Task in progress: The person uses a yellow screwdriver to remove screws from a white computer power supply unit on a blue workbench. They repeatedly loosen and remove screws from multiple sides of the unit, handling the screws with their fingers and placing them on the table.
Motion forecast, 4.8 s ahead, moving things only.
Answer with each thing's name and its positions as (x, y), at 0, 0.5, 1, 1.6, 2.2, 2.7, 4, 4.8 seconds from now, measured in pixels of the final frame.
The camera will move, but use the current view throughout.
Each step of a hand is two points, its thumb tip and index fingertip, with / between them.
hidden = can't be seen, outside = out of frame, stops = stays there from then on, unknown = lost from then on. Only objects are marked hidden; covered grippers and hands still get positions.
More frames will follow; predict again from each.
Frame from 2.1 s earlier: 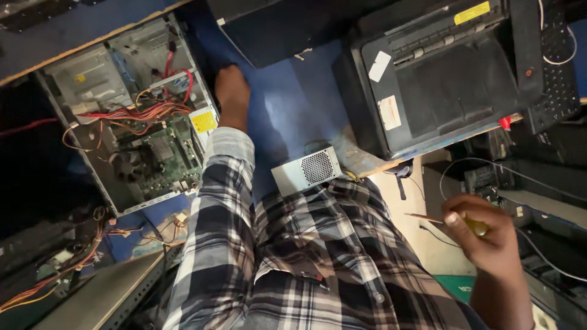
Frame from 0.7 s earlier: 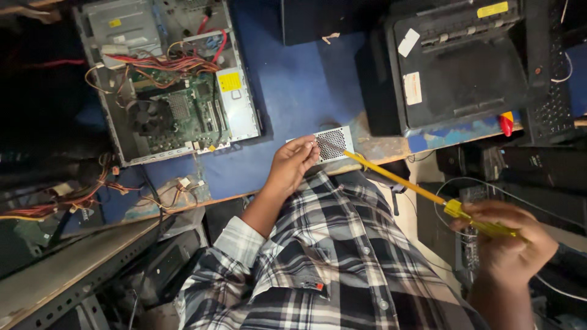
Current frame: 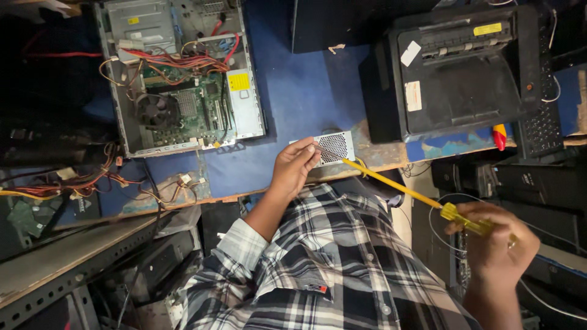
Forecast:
yellow screwdriver: (420, 197) (425, 197) (415, 206) (412, 201) (414, 194) (391, 163) (397, 164) (389, 157)
small metal screw: (316, 146) (335, 151) (342, 166) (341, 165) (344, 164) hidden hidden hidden
left hand: (309, 149)/(312, 140) (328, 152)/(325, 154) (341, 170)/(334, 166) (339, 168)/(332, 165) (341, 165)/(335, 163) (350, 175)/(343, 157) (359, 173)/(360, 165) (320, 166)/(317, 130)
right hand: (503, 229)/(470, 218) (473, 218)/(466, 216) (436, 235)/(437, 225) (427, 229)/(429, 219) (425, 216)/(425, 202) (377, 159)/(375, 156) (375, 178)/(391, 175) (389, 160)/(375, 151)

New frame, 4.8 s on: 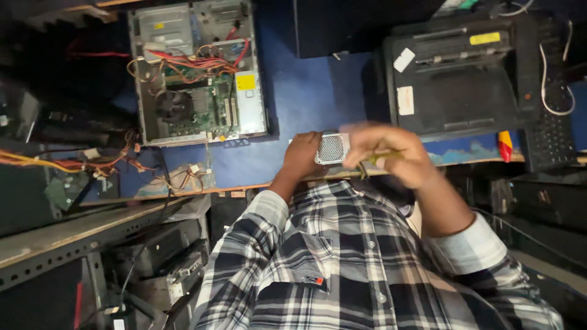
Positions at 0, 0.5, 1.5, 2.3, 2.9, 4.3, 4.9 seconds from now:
yellow screwdriver: (374, 157) (395, 144) (403, 172) (403, 168) (407, 172) (443, 150) (415, 155)
left hand: (323, 167)/(322, 132) (328, 166)/(327, 131) (327, 168)/(330, 137) (330, 166)/(333, 135) (330, 165)/(333, 134) (328, 165)/(325, 135) (297, 106)/(296, 98)
right hand: (374, 159)/(362, 150) (434, 122)/(427, 114) (423, 190)/(431, 184) (424, 186)/(421, 176) (430, 187)/(432, 175) (460, 167)/(485, 161) (440, 203)/(428, 207)

